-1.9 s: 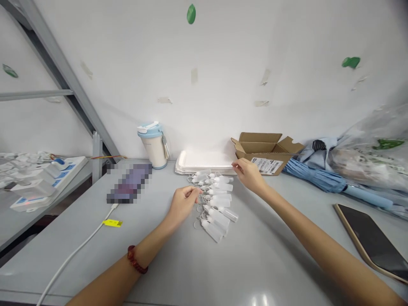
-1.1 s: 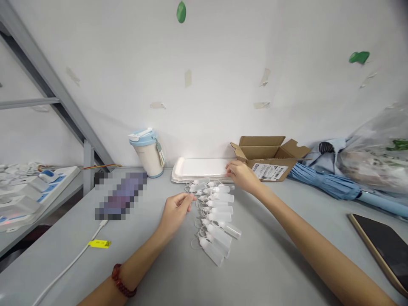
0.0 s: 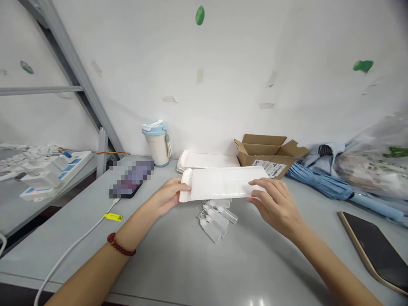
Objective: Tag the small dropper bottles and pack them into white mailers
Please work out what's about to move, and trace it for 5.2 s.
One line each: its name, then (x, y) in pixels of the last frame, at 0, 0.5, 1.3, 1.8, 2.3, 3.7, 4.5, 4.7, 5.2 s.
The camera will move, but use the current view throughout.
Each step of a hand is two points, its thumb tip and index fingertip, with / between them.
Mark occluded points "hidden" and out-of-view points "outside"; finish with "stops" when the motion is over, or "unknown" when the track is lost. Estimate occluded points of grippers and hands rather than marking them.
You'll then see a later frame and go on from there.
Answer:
white bubble mailer: (224, 183) (257, 220) (261, 195) (283, 190) (281, 190) (286, 188) (285, 191) (277, 190) (263, 196)
small clear dropper bottle: hidden hidden hidden hidden hidden (226, 172) (230, 174) (220, 179) (223, 185)
left hand: (193, 190)/(196, 185) (222, 226)/(228, 223) (210, 194)/(211, 207) (214, 189)/(220, 183) (213, 192)/(217, 184) (226, 175)/(228, 176) (226, 175)/(224, 173) (213, 183)/(211, 179) (215, 187)/(218, 181)
right hand: (252, 200)/(250, 201) (241, 243)/(227, 202) (256, 203)/(246, 187) (268, 192)/(262, 179) (266, 193)/(260, 180) (270, 190)/(266, 178) (268, 191)/(263, 179) (264, 193)/(258, 180) (252, 201)/(245, 187)

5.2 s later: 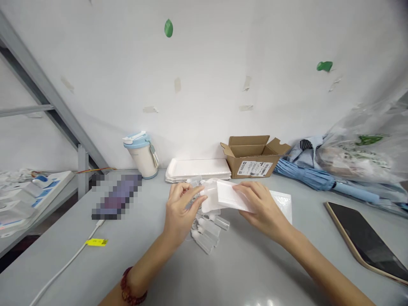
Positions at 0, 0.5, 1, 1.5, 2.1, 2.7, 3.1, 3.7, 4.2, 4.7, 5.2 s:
white bubble mailer: (245, 200) (260, 183) (256, 192) (254, 192) (254, 193) (251, 201) (248, 203) (247, 205) (258, 193) (256, 195) (253, 196)
small clear dropper bottle: hidden (214, 192) (214, 192) (211, 194) (202, 184) (212, 194) (212, 198) hidden hidden hidden hidden
small clear dropper bottle: hidden hidden hidden hidden hidden hidden hidden (190, 184) (191, 183) (195, 177) (211, 188)
left hand: (202, 194)/(205, 188) (192, 190)/(197, 185) (203, 199)/(209, 191) (203, 197)/(209, 193) (188, 183)/(192, 184) (205, 196)/(209, 194) (206, 197)/(211, 195) (206, 202)/(212, 205) (182, 184)/(183, 185) (185, 180)/(186, 182) (199, 189)/(200, 194)
right hand: (241, 203)/(232, 190) (252, 189)/(251, 174) (248, 192)/(246, 179) (245, 195)/(243, 180) (244, 195)/(242, 182) (241, 203)/(233, 190) (238, 207)/(231, 194) (240, 208)/(230, 196) (246, 195)/(242, 183) (243, 198)/(239, 186) (242, 199)/(238, 187)

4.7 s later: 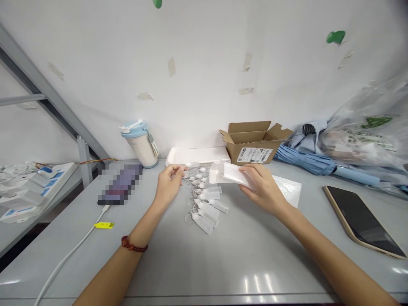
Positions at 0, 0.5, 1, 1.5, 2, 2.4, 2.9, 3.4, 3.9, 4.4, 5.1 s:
white bubble mailer: (255, 180) (252, 181) (247, 187) (243, 189) (235, 196) (235, 197) (235, 197) (226, 194) (235, 190) (248, 190) (277, 190)
small clear dropper bottle: (194, 165) (210, 174) (208, 183) hidden hidden hidden hidden hidden hidden hidden hidden
left hand: (185, 167)/(186, 170) (199, 175)/(200, 180) (203, 185)/(206, 188) (200, 179)/(200, 179) (213, 191)/(212, 190) (214, 201)/(214, 193) (215, 205)/(216, 195) (212, 195)/(210, 183) (205, 178)/(212, 180) (214, 199)/(222, 188) (246, 186)/(245, 172)
right hand: (243, 184)/(239, 172) (241, 184)/(237, 172) (238, 192)/(231, 178) (238, 195)/(231, 180) (236, 203)/(224, 185) (232, 205)/(222, 185) (231, 202)/(221, 183) (228, 200)/(218, 186) (233, 196)/(221, 189) (238, 195)/(228, 197) (249, 170)/(249, 163)

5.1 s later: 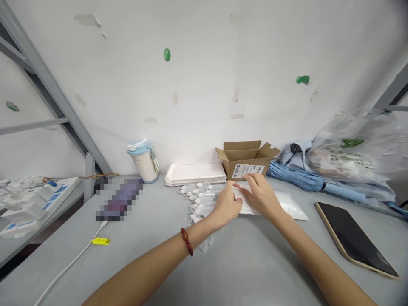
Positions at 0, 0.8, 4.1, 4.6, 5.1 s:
white bubble mailer: (266, 203) (261, 191) (252, 186) stops
white bubble mailer: (196, 172) (196, 172) (190, 170) (183, 170) (191, 178)
left hand: (238, 199)/(238, 186) (231, 198)/(234, 193) (187, 172)/(191, 173) (179, 181)/(183, 178) (190, 199)/(197, 191)
right hand: (241, 184)/(241, 178) (249, 196)/(248, 190) unknown

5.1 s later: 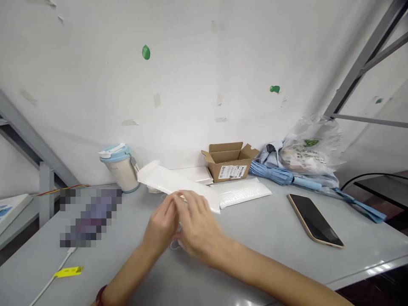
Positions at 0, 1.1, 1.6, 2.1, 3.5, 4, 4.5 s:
white bubble mailer: (180, 186) (219, 207) (228, 203) (234, 198) (231, 208) (231, 210) (233, 207)
small clear dropper bottle: hidden hidden (190, 237) (193, 232) (195, 204) hidden hidden
left hand: (180, 209)/(187, 199) (195, 212)/(198, 209) (188, 211)/(190, 212) (191, 261)/(201, 225) (187, 208)/(190, 197) (189, 213)/(197, 212) (163, 202)/(165, 198)
right hand: (177, 223)/(173, 199) (220, 217)/(200, 200) (218, 212)/(210, 188) (220, 201)/(218, 182) (214, 212)/(209, 195) (214, 213)/(208, 195) (216, 208)/(212, 191)

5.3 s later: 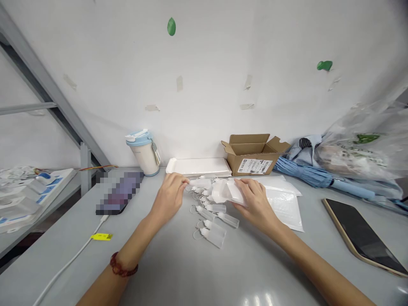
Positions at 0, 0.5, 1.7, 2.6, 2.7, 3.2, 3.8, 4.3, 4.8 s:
white bubble mailer: (256, 201) (253, 207) (257, 201) (253, 202) (252, 203) (249, 205) (239, 207) (223, 201) (222, 199)
small clear dropper bottle: hidden hidden (201, 183) (216, 195) (221, 197) hidden hidden hidden hidden
left hand: (184, 183)/(189, 185) (208, 204)/(216, 206) (190, 185)/(195, 182) (205, 200)/(211, 197) (209, 205)/(217, 200) (206, 197)/(207, 190) (212, 199)/(208, 204) (211, 202)/(208, 197) (209, 202)/(214, 198)
right hand: (235, 198)/(232, 182) (230, 208)/(224, 191) (234, 199)/(233, 182) (232, 202)/(231, 184) (232, 204)/(229, 186) (233, 209)/(225, 190) (230, 213)/(221, 191) (236, 208)/(220, 196) (239, 206)/(223, 191)

